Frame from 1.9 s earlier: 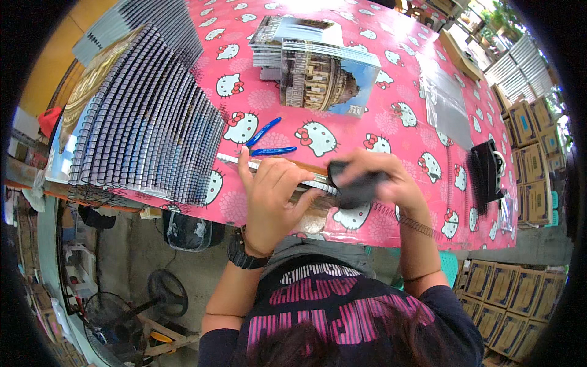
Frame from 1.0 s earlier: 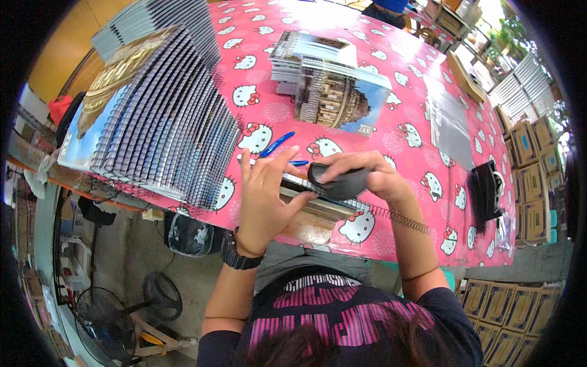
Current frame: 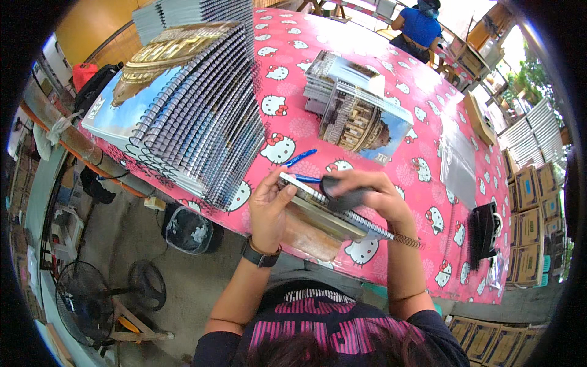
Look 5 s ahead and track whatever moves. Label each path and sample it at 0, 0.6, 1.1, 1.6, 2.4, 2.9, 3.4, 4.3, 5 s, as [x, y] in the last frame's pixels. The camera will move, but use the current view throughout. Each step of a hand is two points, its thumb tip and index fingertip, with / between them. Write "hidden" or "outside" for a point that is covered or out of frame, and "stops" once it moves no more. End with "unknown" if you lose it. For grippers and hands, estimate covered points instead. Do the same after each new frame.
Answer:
black rubber pad: [343, 195] [327, 174] [333, 177] stops
museum cover notebook: [334, 209] [338, 212] [343, 212] [358, 216] [346, 227] [348, 227] [356, 229] [234, 7] [152, 73]
black spiral coil: [356, 217] [350, 210] [348, 206] [365, 202] [344, 210] [349, 210] [361, 206] hidden [199, 86]
left hand: [293, 188]/[284, 166] [284, 186]/[285, 170] [294, 188]/[293, 172] [346, 206]/[346, 191] [352, 206]/[347, 188] [343, 203]/[335, 195] [343, 197]/[339, 186] [85, 65]/[67, 50] [79, 97]/[102, 86]
right hand: [350, 190]/[334, 184] [335, 176]/[324, 173] [335, 185]/[336, 168] [364, 212]/[367, 192] [357, 206]/[364, 200] [352, 210]/[354, 198] [355, 205]/[355, 177] [464, 121]/[478, 94] [234, 16]/[233, 18]

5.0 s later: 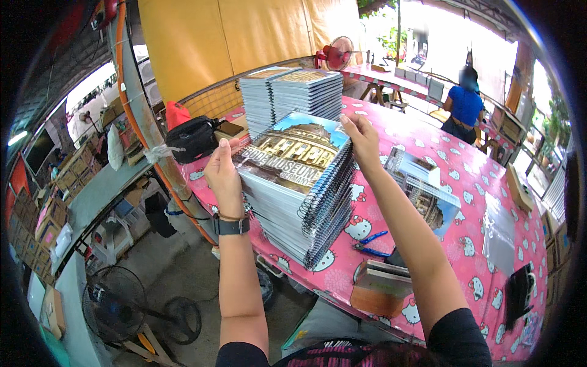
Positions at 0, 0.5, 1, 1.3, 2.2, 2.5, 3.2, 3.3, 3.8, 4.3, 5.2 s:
museum cover notebook: [431, 207] [431, 207] [431, 207] [423, 210] [429, 247] [430, 239] [420, 238] [420, 239] [406, 238] [411, 241] [385, 268]
left hand: [220, 141]/[235, 140] [223, 156]/[240, 147] [188, 218]/[179, 190] [249, 276]/[255, 252] [407, 237]/[407, 227] [393, 228]/[392, 218] [382, 231]/[379, 213] [381, 231]/[379, 214] [380, 231]/[378, 223] [380, 235]/[379, 223] [353, 233]/[359, 230]
right hand: [345, 120]/[341, 120] [351, 124]/[340, 119] [426, 181]/[428, 173] [429, 201]/[433, 190] [443, 229]/[445, 217] [473, 222]/[481, 207] [457, 236]/[458, 227] [456, 237]/[457, 227] [430, 264]/[432, 254] [430, 275]/[435, 258] [485, 285]/[491, 280]

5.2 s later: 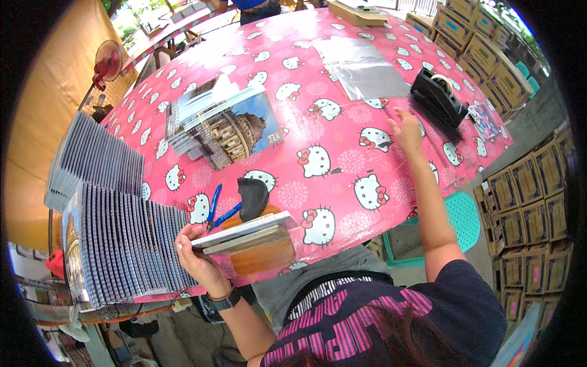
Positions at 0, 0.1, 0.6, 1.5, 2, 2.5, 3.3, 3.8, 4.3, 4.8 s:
black rubber pad: [252, 197] [252, 197] [252, 197] [252, 197] [252, 197] [252, 197] [252, 197] [255, 195] [282, 189] [294, 200]
museum cover notebook: [242, 229] [244, 228] [228, 231] [230, 240] [233, 244] [234, 244] [227, 236] stops
black spiral coil: [424, 138] [399, 133] [335, 171] [311, 205] [315, 205] [317, 209] [321, 215] [316, 217] [326, 207] [331, 222]
left hand: [180, 238]/[188, 224] [179, 239]/[183, 221] [295, 208]/[276, 201] [273, 233]/[267, 227] [275, 239]/[270, 237] [278, 238]/[269, 234] [289, 228]/[283, 219] stops
right hand: [386, 125]/[389, 116] [392, 128]/[393, 118] [326, 177]/[312, 167] [304, 220]/[293, 213] [305, 227]/[295, 221] [309, 231]/[297, 226] [301, 222]/[278, 197] [261, 206]/[242, 183] [287, 205]/[273, 177] [310, 207]/[280, 191]

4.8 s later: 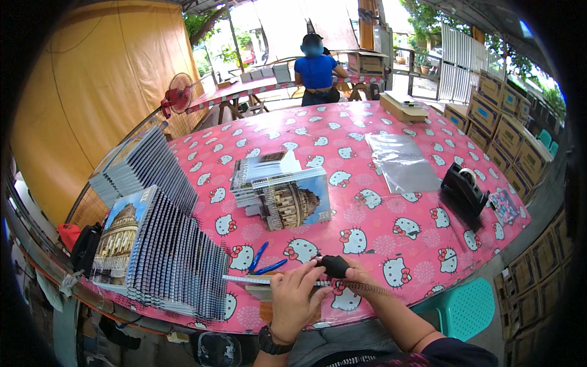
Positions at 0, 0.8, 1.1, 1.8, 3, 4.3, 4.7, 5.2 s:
black rubber pad: [334, 266] [318, 270] [316, 266] [293, 263] [303, 258] [287, 250] [334, 231] [334, 231]
museum cover notebook: [271, 282] [274, 282] [281, 283] [278, 279] [284, 282] [285, 280] [279, 287] [271, 300]
black spiral coil: [362, 286] [351, 280] [356, 279] [327, 274] [326, 276] [301, 271] [292, 270] [287, 275]
left hand: [326, 287]/[322, 275] [300, 292]/[288, 284] [299, 291]/[285, 273] [247, 280]/[222, 264] [261, 282]/[245, 265] [253, 277]/[245, 263] [286, 279]/[278, 271] [290, 282]/[273, 271]
right hand: [348, 272]/[322, 259] [330, 281]/[316, 272] [321, 271]/[312, 266] [301, 267]/[294, 262] [301, 263]/[293, 259] [284, 255]/[277, 246] [290, 284]/[276, 263] [290, 286]/[274, 271]

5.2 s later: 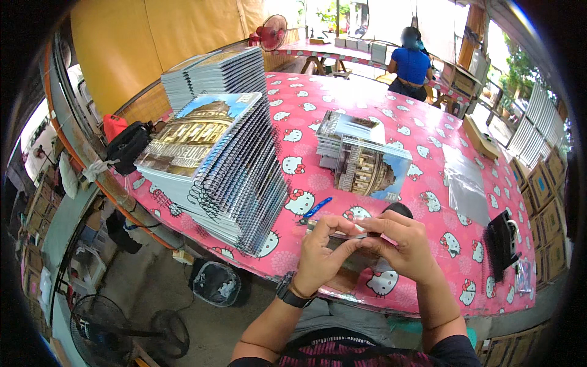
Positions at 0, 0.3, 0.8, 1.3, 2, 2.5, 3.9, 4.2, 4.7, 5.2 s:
museum cover notebook: [353, 250] [352, 246] [172, 92] [199, 131] [204, 122] stops
museum cover notebook: [371, 170] [371, 170] [371, 170] [371, 170] [370, 169] [365, 155] [318, 238] [324, 237] [332, 237] [333, 234]
black spiral coil: [361, 233] [348, 223] [239, 119] [231, 151] [224, 144] [224, 144] hidden hidden hidden hidden
black spiral coil: hidden hidden hidden hidden hidden hidden [480, 279] [448, 254] [412, 256] [405, 262]
left hand: [358, 241]/[349, 224] [350, 233]/[326, 203] [96, 137]/[94, 126] [131, 142]/[155, 136] [150, 264]/[156, 249] [305, 212]/[277, 181] [288, 212]/[287, 205] [290, 210]/[289, 200] [384, 257]/[378, 238] [371, 255]/[376, 248]
right hand: [365, 243]/[360, 223] [378, 224]/[375, 201] [278, 30]/[278, 23] [257, 85]/[248, 90] [379, 155]/[381, 142] [387, 163]/[388, 150] [477, 259]/[483, 250] [439, 254]/[441, 233] [400, 254]/[395, 243] [393, 260]/[387, 249]

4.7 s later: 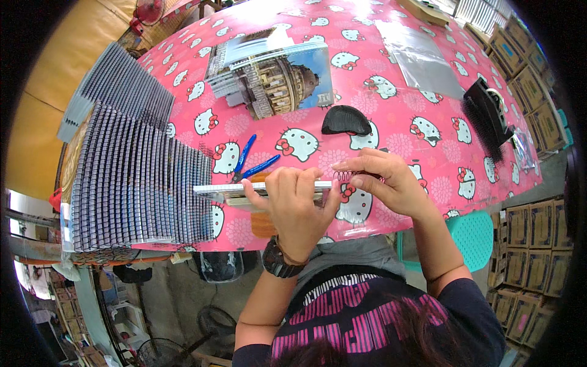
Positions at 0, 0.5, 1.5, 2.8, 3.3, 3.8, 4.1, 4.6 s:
black rubber pad: [346, 120] [346, 120] [345, 144] [336, 157] [324, 149] [316, 151] [314, 165] [312, 162]
museum cover notebook: [264, 189] [259, 190] [254, 189] [251, 191] [251, 193] [253, 191] [253, 196] [252, 197]
black spiral coil: [371, 177] [364, 189] [377, 191] [364, 172] [361, 178] [368, 170] [359, 190] [328, 179]
left hand: [338, 186]/[317, 169] [315, 196]/[314, 187] [324, 194]/[319, 183] [319, 190]/[313, 176] [310, 193]/[293, 179] [296, 190]/[269, 162] [291, 190]/[263, 157] [241, 191]/[202, 175]
right hand: [353, 181]/[340, 168] [346, 192]/[333, 181] [352, 138]/[357, 127] [336, 177]/[338, 144] [341, 147]/[318, 149] [335, 157]/[321, 154] [321, 163]/[307, 159] [313, 153]/[297, 156]

